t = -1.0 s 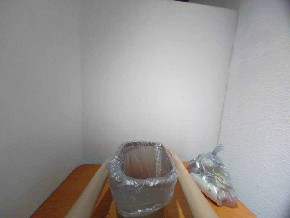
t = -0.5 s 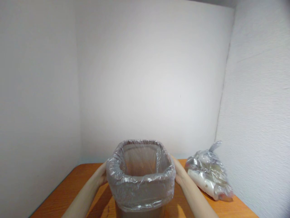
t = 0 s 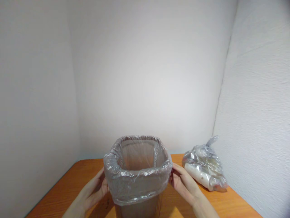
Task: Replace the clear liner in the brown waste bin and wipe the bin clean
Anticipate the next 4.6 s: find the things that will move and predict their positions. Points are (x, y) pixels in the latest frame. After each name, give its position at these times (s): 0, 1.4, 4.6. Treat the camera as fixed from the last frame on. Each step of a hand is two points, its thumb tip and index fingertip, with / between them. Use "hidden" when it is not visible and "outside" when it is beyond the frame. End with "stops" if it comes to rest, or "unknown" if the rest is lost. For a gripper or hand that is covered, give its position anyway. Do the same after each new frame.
clear plastic bin liner: (138, 173) (141, 174) (141, 181)
right hand: (170, 162)/(169, 164) (170, 189)/(171, 193) (169, 159)/(162, 148)

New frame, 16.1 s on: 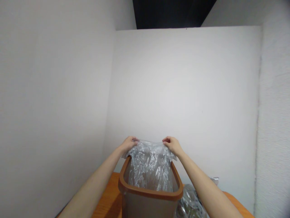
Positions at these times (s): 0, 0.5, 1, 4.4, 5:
clear plastic bin liner: (150, 165) (155, 154) (157, 174) outside hidden
left hand: (140, 141)/(139, 142) (134, 130)/(133, 128) (120, 165)/(122, 152) outside unknown
right hand: (165, 142)/(163, 143) (180, 126)/(177, 122) (197, 189)/(182, 163) unknown

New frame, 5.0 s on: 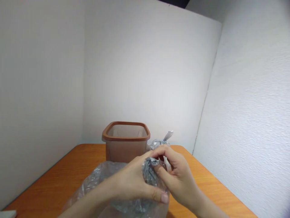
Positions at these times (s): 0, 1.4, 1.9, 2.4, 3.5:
clear plastic bin liner: (131, 203) (101, 176) (101, 181) (106, 179) (135, 189)
left hand: (171, 207)/(168, 165) (127, 172)/(135, 172) (134, 188)/(137, 181) (135, 190)/(136, 186) (132, 198)/(136, 194)
right hand: (155, 165)/(152, 164) (167, 181)/(165, 185) (167, 179)/(162, 167) (167, 196)/(154, 192) (157, 179)/(154, 172)

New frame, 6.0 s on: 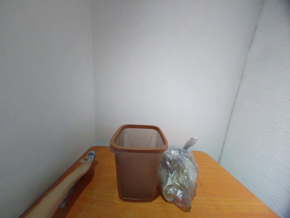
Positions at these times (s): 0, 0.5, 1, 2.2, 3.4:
clear plastic bin liner: hidden (94, 161) (84, 172) (84, 172) (61, 171)
tied plastic bag of trash: (178, 177) (178, 177) (178, 177) (167, 101) (144, 139)

